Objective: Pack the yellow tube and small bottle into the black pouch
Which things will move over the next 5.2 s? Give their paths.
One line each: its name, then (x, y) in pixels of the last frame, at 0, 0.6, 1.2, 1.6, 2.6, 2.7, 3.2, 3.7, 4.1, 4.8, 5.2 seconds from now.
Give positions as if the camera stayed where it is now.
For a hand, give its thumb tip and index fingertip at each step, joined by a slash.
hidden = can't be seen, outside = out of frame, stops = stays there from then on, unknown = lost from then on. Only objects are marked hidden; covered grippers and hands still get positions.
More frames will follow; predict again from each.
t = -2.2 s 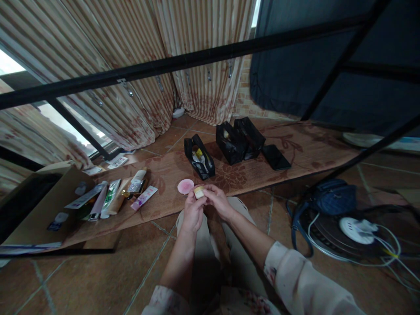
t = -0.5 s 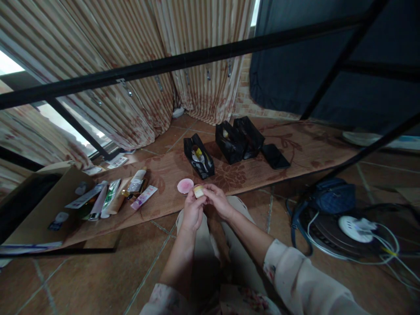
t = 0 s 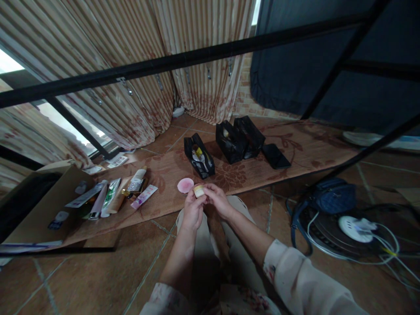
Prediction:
small cream-yellow bottle: (198, 191) (197, 190) (182, 178) (198, 149) hidden hidden hidden hidden hidden hidden hidden
round pink compact case: (186, 185) (186, 185) (186, 185) (186, 185) (186, 184) (187, 185) (189, 183) (197, 187) (199, 185) (201, 186) (205, 185)
left hand: (206, 195)/(201, 186) (206, 195)/(200, 185) (187, 177)/(184, 172) (199, 147)/(199, 144) (191, 188)/(179, 177) (193, 191)/(180, 178) (179, 180)/(191, 178) (196, 189)/(192, 178) (199, 191)/(194, 179) (195, 181)/(195, 179) (200, 184)/(198, 178)
right hand: (203, 189)/(203, 189) (203, 189)/(202, 188) (204, 186)/(201, 189) (202, 187)/(198, 191) (199, 191)/(198, 194) (199, 192)/(198, 194) (202, 182)/(202, 184) (199, 185)/(199, 183) (201, 188)/(201, 182) (202, 183)/(202, 181) (205, 179)/(203, 179)

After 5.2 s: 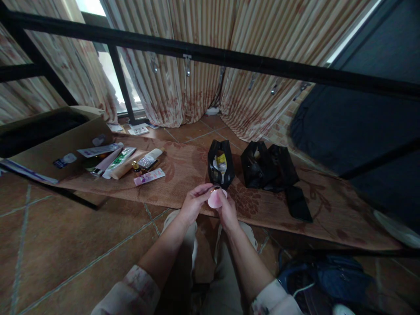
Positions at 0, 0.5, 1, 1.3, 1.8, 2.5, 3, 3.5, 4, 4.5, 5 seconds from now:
round pink compact case: (217, 198) (217, 197) (217, 196) (217, 197) (217, 198) (210, 194) (209, 191) stops
left hand: (213, 194)/(212, 186) (217, 202)/(217, 187) (214, 199)/(213, 186) (212, 195)/(211, 186) (213, 195)/(212, 187) (202, 184)/(206, 189) (205, 184)/(206, 188) (211, 191)/(208, 189) (211, 191)/(209, 189) (206, 185)/(207, 188) (199, 182)/(205, 186)

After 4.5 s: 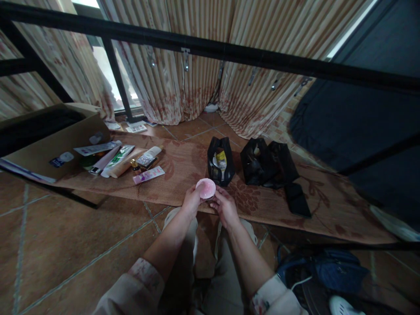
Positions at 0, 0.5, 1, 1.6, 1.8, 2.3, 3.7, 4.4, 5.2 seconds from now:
left hand: (206, 183)/(207, 185) (199, 180)/(205, 183) (197, 181)/(204, 183) (199, 181)/(204, 184) (199, 181)/(205, 184) (200, 180)/(205, 184) (210, 198)/(211, 184) (205, 187)/(202, 180) (210, 191)/(206, 182)

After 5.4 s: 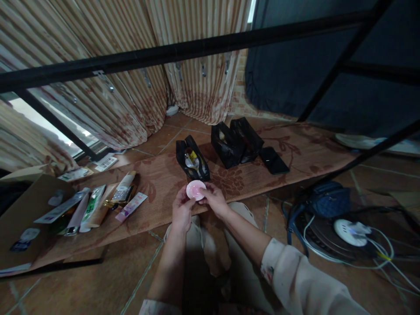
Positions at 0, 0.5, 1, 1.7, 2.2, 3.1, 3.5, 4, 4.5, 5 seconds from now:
round pink compact case: (196, 190) (193, 194) (192, 198) stops
left hand: (197, 198)/(189, 186) (201, 196)/(188, 184) (191, 191)/(186, 190) stops
right hand: (198, 189)/(201, 185) (198, 189)/(199, 186) (196, 191)/(194, 190) stops

